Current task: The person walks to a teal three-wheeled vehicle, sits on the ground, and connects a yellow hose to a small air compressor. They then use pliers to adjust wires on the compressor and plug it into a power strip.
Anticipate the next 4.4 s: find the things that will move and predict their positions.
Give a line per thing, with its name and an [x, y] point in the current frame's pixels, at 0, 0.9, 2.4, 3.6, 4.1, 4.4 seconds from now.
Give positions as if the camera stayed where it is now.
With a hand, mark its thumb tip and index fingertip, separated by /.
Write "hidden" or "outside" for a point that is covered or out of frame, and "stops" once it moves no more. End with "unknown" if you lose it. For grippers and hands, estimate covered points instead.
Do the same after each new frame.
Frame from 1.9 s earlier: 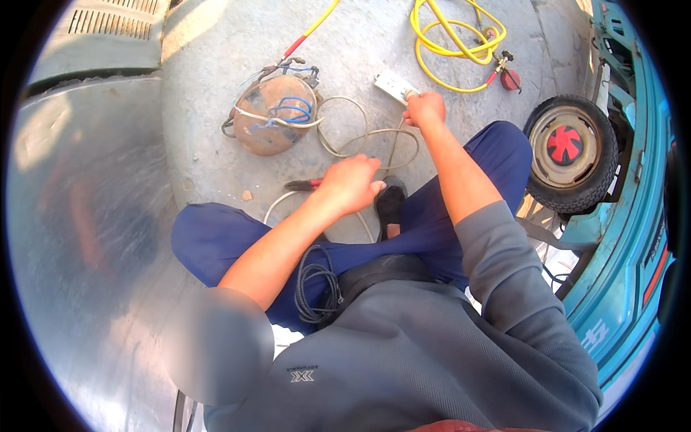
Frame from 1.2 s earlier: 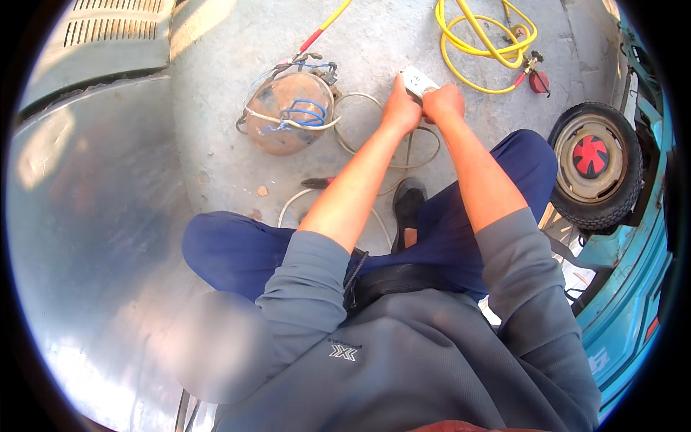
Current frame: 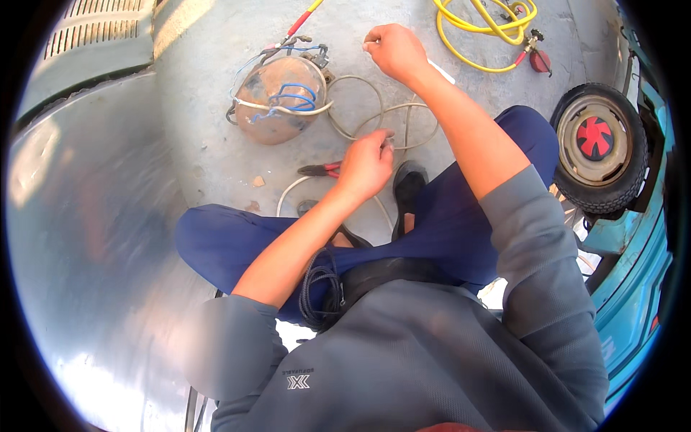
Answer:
white power strip: [436, 70] [422, 61] [426, 72] stops
plug with grey power cord: [388, 140] hidden [398, 52] stops
left hand: [389, 147]/[389, 131] [419, 70]/[424, 60] [287, 133]/[245, 104] [299, 132]/[231, 95] unknown
right hand: [378, 48]/[385, 47] [420, 69]/[427, 81] [313, 53]/[334, 51] [312, 53]/[312, 55] stops

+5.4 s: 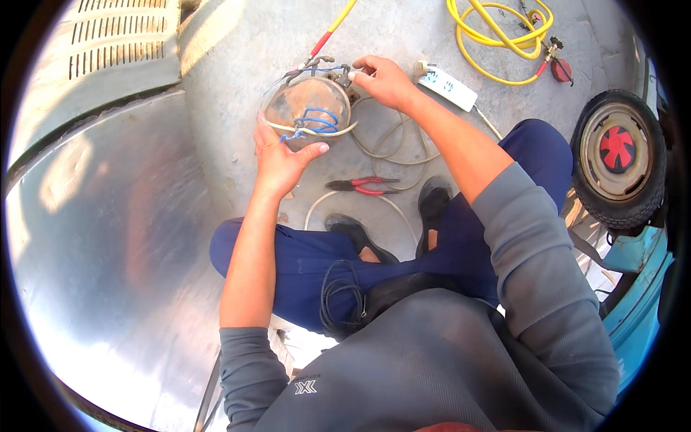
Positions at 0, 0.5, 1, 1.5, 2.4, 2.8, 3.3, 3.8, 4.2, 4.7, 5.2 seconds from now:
plug with grey power cord: [420, 68] [420, 68] [420, 68] [420, 68] [420, 68] [425, 69] [462, 94] hidden hidden hidden hidden
left hand: [325, 147]/[263, 107] [327, 146]/[260, 112] [314, 144]/[255, 120] [391, 126]/[379, 106] [372, 102]/[362, 79] [375, 103]/[366, 78] [378, 102]/[367, 76] [377, 101]/[369, 84] [380, 103]/[375, 87] [380, 109]/[370, 93] [402, 111]/[396, 93]
right hand: [350, 78]/[356, 67] [344, 78]/[350, 81] [394, 66]/[394, 67] [431, 79]/[428, 82] [448, 92]/[454, 98] [417, 73]/[442, 71] [463, 87]/[464, 95] [456, 86]/[464, 96] [456, 84]/[462, 88] [454, 85]/[456, 87] [451, 88]/[458, 90]

